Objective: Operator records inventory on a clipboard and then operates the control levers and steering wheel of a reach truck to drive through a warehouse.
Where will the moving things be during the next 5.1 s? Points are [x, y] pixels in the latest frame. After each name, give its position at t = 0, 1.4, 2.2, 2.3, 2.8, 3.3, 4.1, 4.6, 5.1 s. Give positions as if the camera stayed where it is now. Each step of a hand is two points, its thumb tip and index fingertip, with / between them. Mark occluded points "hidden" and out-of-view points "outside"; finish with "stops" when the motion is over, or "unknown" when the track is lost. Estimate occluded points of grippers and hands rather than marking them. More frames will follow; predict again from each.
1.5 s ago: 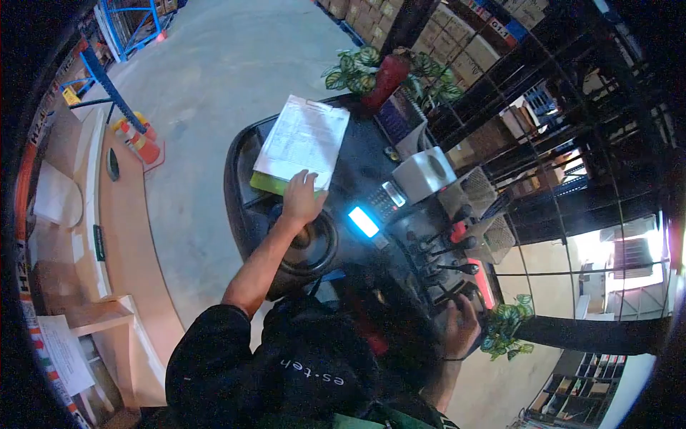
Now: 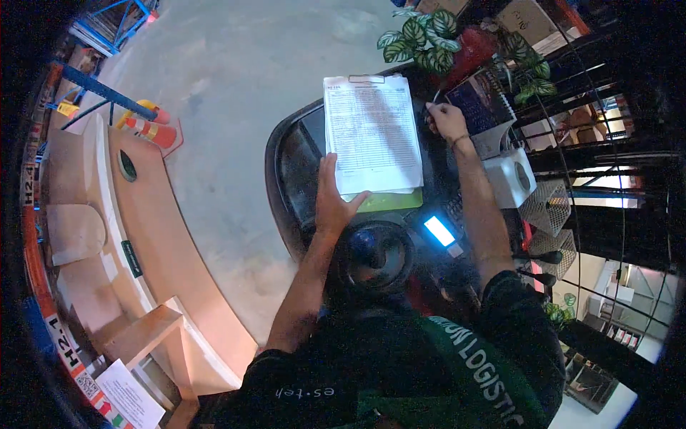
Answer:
white printed form sheet: [372, 134] [375, 134] [377, 134] [377, 132] [361, 71] [349, 44] [341, 46] [343, 62] [343, 57]
black pen: [435, 100] [378, 194] [389, 179] [392, 175] [455, 125] [359, 110] [352, 116] [370, 117] [367, 115]
left hand: [369, 194]/[332, 155] [354, 171]/[334, 148] [355, 177]/[338, 151] [357, 176]/[335, 147] [325, 87]/[322, 78] [328, 70]/[326, 76] [323, 71]/[319, 76] [322, 75]/[316, 82] [328, 76]/[320, 71]
right hand: [426, 105]/[429, 118] [372, 192]/[373, 175] [371, 187]/[372, 177] [375, 175]/[376, 169] [441, 86]/[429, 68] [339, 105]/[340, 100] [331, 112]/[337, 108] [347, 111]/[353, 108] [345, 112]/[351, 108]

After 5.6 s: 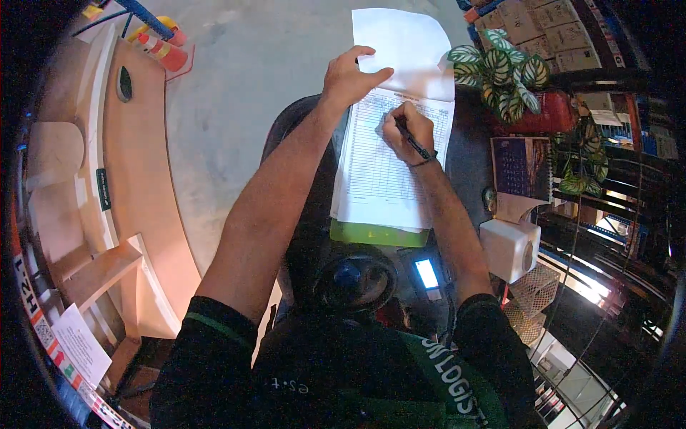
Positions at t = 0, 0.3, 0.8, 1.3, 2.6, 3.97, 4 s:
black pen: [409, 137] [407, 139] [407, 137] [405, 138] [408, 136] [436, 148] [435, 148]
right hand: [384, 121]/[393, 119] [385, 124]/[393, 123] [382, 121]/[392, 119] [383, 121]/[390, 120] [384, 118]/[392, 118] [416, 125]/[423, 123] [417, 125]/[423, 124]

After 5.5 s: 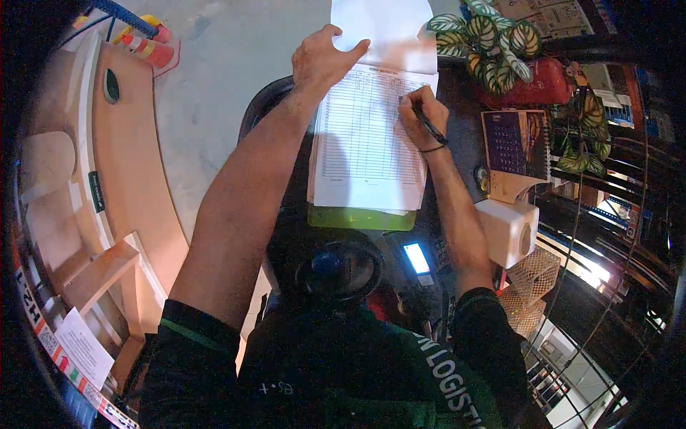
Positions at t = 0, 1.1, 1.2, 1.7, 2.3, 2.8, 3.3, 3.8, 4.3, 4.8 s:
white printed form sheet: [383, 29] [382, 30] [382, 29] [384, 26] [398, 18] [419, 46] [341, 40] stops
black pen: [427, 122] [426, 123] [424, 121] [439, 122] [469, 119] hidden hidden hidden hidden hidden
black steering wheel with knob: [341, 270] [341, 270] [341, 270] [341, 270] [341, 270] [341, 270] [364, 261] [354, 272] [352, 279] [346, 292]
black travel control handle: hidden hidden hidden hidden hidden hidden [504, 357] [485, 362] [480, 364] [473, 364]
left hand: [367, 46]/[336, 32] [367, 48]/[336, 34] [366, 48]/[334, 34] [364, 44]/[335, 30] [363, 33]/[337, 6] [366, 122]/[365, 103] [406, 305]/[401, 293] [371, 315]/[363, 305] [362, 316]/[350, 305] [346, 321]/[337, 313]
right hand: [402, 99]/[411, 98] [402, 102]/[411, 99] [401, 100]/[410, 101] [416, 96]/[424, 99] [451, 89]/[453, 99] [504, 213]/[514, 205] [512, 354]/[517, 350] [480, 361]/[493, 351] [475, 362]/[487, 355] [467, 361]/[478, 355]

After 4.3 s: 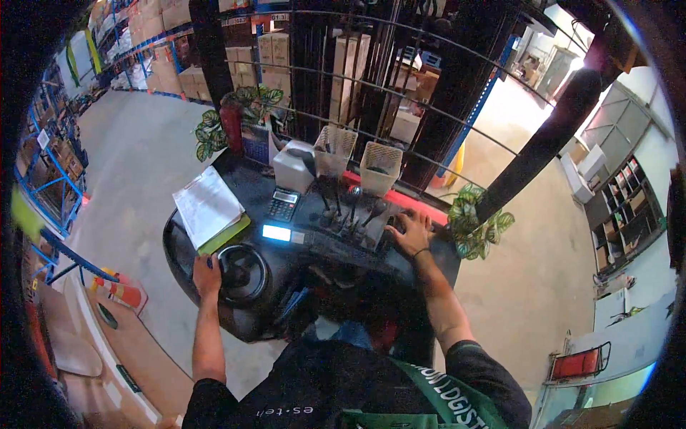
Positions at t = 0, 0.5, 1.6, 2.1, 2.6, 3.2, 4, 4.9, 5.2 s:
black steering wheel with knob: [239, 273] [240, 279] [225, 301] [199, 288] [202, 266] [221, 266] [243, 292] stops
long black control lever: [316, 179] [316, 179] [316, 179] [316, 179] [316, 179] [316, 179] [358, 189] [363, 192] [356, 196]
shorter black control lever: [336, 195] [336, 195] [336, 195] [336, 195] [336, 195] [336, 195] [336, 195] [374, 240] [375, 249]
black travel control handle: [398, 225] [397, 234] [393, 254] [342, 247] [361, 209] [410, 213] [433, 250] [460, 296] [460, 296]
left hand: [214, 255]/[207, 256] [209, 263]/[205, 265] [187, 270]/[187, 280] [148, 254]/[149, 262] [165, 216]/[161, 222] [274, 212]/[260, 197] [395, 178]/[368, 158] [397, 206]/[380, 188] [404, 221]/[375, 197]
right hand: [386, 229]/[398, 216] [383, 239]/[395, 227] [382, 259]/[392, 241] [321, 254]/[338, 232] [338, 213]/[360, 192] [393, 216]/[408, 202] [421, 258]/[436, 241] [405, 265]/[412, 248] [393, 269]/[402, 255]

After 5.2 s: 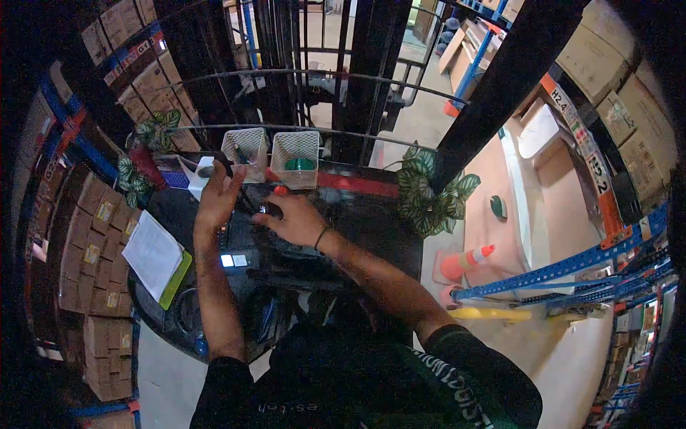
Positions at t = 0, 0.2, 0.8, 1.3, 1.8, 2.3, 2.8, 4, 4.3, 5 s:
black steering wheel with knob: [197, 314] [197, 314] [197, 314] [197, 314] [211, 309] [210, 310] [209, 293] [225, 241] [221, 238] [220, 234]
long black control lever: [229, 172] [227, 174] [227, 174] [227, 180] [263, 106] stops
shorter black control lever: [267, 211] [265, 214] [287, 108] stops
black travel control handle: [348, 218] [348, 218] [348, 218] [339, 236] [351, 227] [349, 222] [355, 177] [355, 100] [351, 92] [357, 85]
left hand: [242, 168]/[221, 162] [245, 180]/[214, 167] [240, 199]/[214, 173] [230, 205]/[207, 179] [163, 298]/[145, 314] [230, 293]/[222, 288] [181, 283]/[177, 286] [198, 202]/[195, 211] [196, 205]/[193, 212] [186, 196]/[184, 213]
right hand: [257, 219]/[267, 202] [256, 226]/[266, 212] [321, 255]/[339, 213] [319, 251]/[343, 206] [342, 231]/[360, 207] [339, 229]/[359, 202] [338, 188]/[357, 172] [346, 114]/[361, 110] [344, 108]/[358, 102] [348, 102]/[363, 96]

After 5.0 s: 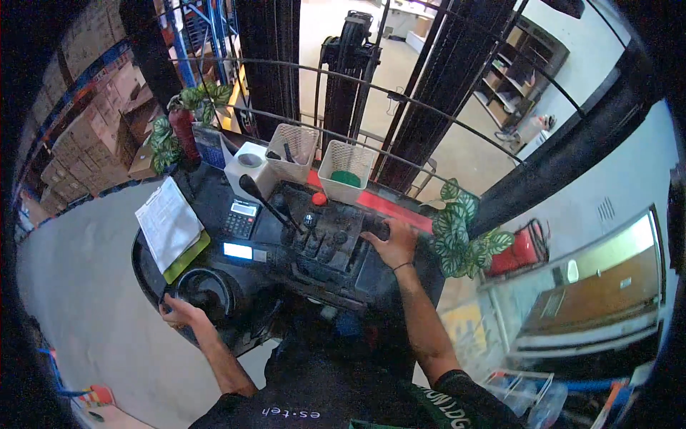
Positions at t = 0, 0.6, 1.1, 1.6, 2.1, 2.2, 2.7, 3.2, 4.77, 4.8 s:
black steering wheel with knob: [202, 297] [205, 329] [209, 316] [205, 310] [212, 302] [211, 299] [212, 294] [207, 287] stops
black travel control handle: [379, 230] [391, 256] [394, 243] [384, 229] [393, 217] [392, 214] [399, 207] [392, 201] [398, 199] [398, 199]
left hand: [163, 294]/[161, 305] [225, 296]/[219, 284] [214, 329]/[212, 331] [185, 309]/[183, 312] [182, 284]/[179, 289] [183, 282]/[180, 286] [182, 275]/[179, 280] [180, 273]/[176, 276] [232, 229]/[217, 238] [234, 230]/[219, 240]
right hand: [363, 235]/[385, 223] [373, 259]/[400, 246] [376, 250]/[402, 234] [366, 237]/[389, 223] [376, 224]/[396, 210] [377, 222]/[398, 210] [382, 212]/[402, 201] [375, 208]/[394, 191] [380, 208]/[399, 181] [380, 207]/[400, 180]

